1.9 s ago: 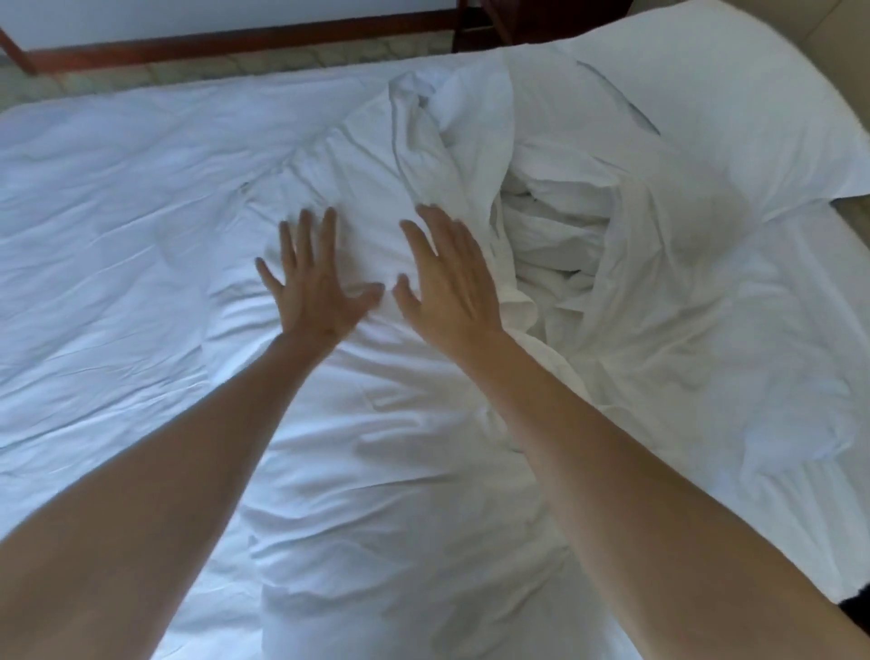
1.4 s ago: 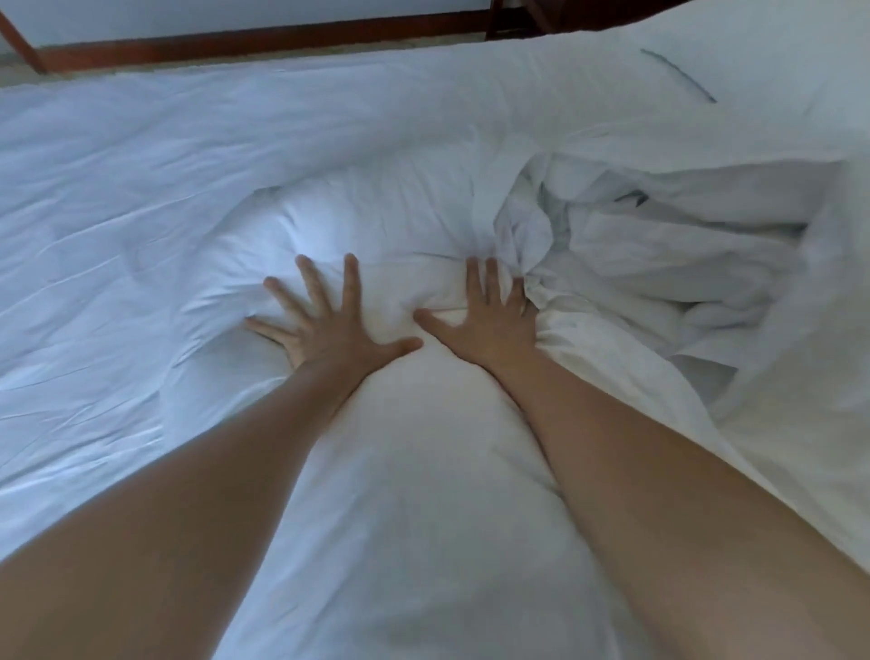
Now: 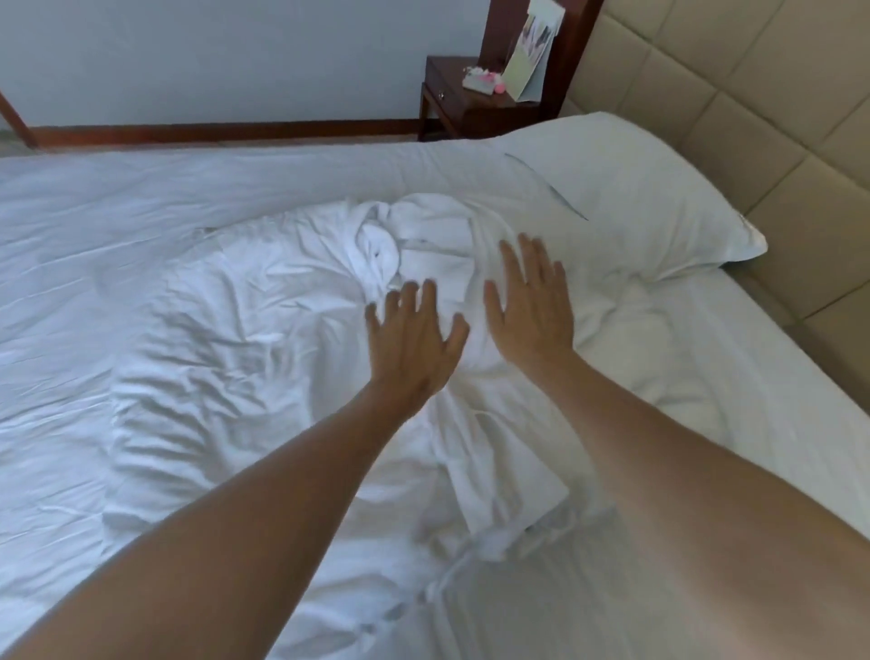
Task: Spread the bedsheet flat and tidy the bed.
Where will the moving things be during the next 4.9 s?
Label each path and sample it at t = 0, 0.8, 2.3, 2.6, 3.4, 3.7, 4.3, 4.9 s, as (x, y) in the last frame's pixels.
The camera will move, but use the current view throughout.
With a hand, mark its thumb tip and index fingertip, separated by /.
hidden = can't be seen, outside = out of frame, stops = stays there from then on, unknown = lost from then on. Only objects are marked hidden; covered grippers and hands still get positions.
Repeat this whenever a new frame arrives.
white duvet: (415, 395) (462, 346) (480, 386) (445, 387) (382, 401) (423, 395) (672, 263) (654, 309)
left hand: (457, 315)/(427, 290) (506, 324)/(477, 286) (483, 386)/(454, 352) (342, 483)/(292, 453) (217, 550)/(157, 602) (228, 493)/(183, 522) (795, 279)/(778, 264) (756, 339)/(694, 305)
right hand: (492, 283)/(507, 248) (509, 312)/(534, 275) (500, 368)/(498, 334) (343, 453)/(343, 402) (299, 540)/(331, 443) (303, 497)/(319, 436) unknown

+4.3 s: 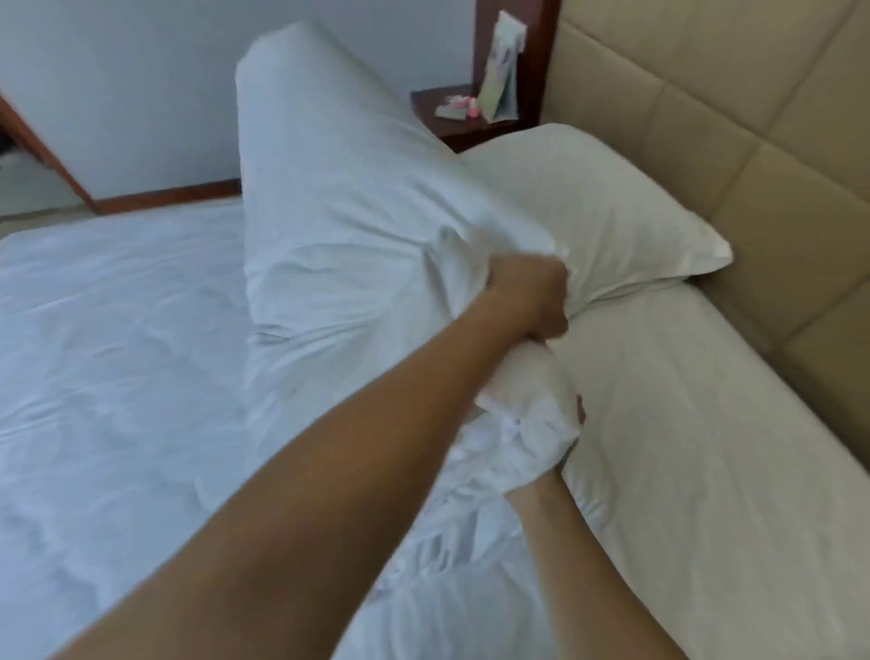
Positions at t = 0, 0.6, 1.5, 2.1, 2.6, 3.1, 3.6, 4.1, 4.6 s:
white duvet: (387, 299) (424, 348) (439, 358) (442, 335) (433, 309) (440, 304) (453, 343) (470, 361) (460, 373)
left hand: (549, 310)/(549, 291) (554, 381)/(503, 339) (472, 364)/(427, 323) (454, 321)/(422, 300) (437, 314)/(401, 261) (456, 293)/(413, 257) (444, 328)/(410, 306) (478, 418)/(430, 384) (437, 409)/(355, 394)

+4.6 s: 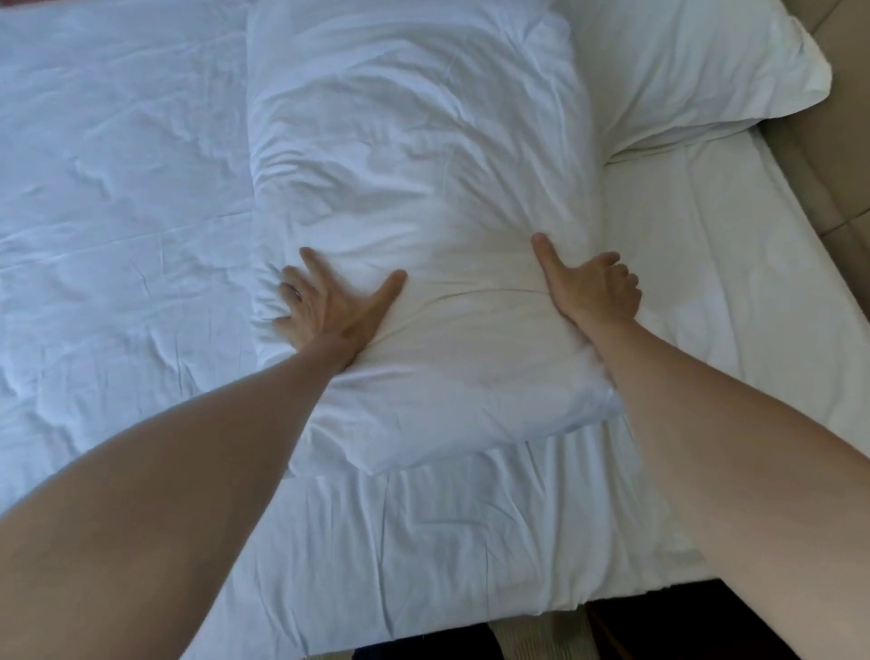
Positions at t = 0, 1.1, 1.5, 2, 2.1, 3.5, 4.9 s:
white duvet: (435, 231) (426, 248) (485, 269) (838, 335) (863, 355) (838, 169) outside
white pillow: (693, 68) (693, 68) (693, 68) (693, 68) (693, 68) (693, 68) outside
left hand: (402, 274)/(305, 252) (304, 235)/(291, 282) (341, 265)/(325, 308) (686, 321)/(635, 347) (750, 331)/(691, 355) (777, 103)/(758, 57) outside
right hand: (539, 238)/(615, 260) (542, 203)/(580, 252) (626, 228)/(642, 271) outside outside (789, 67)/(835, 15) unknown

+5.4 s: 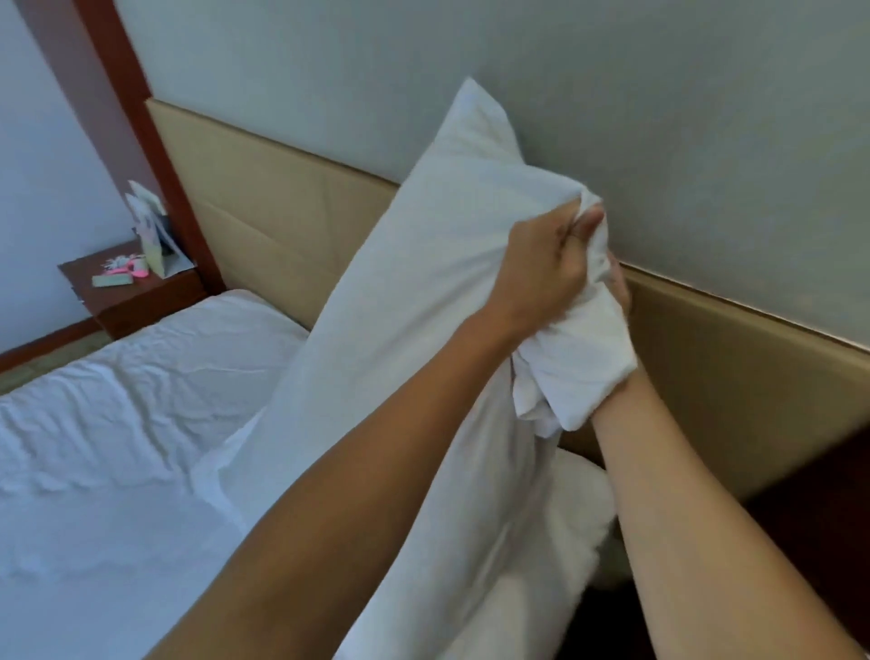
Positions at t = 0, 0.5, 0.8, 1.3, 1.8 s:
white pillow: (415, 374) (557, 519) (491, 489) (424, 439) (438, 380)
left hand: (577, 213)/(571, 255) (564, 328)/(541, 343) (503, 346)/(429, 305) (423, 331)/(402, 349) (327, 254)/(312, 273)

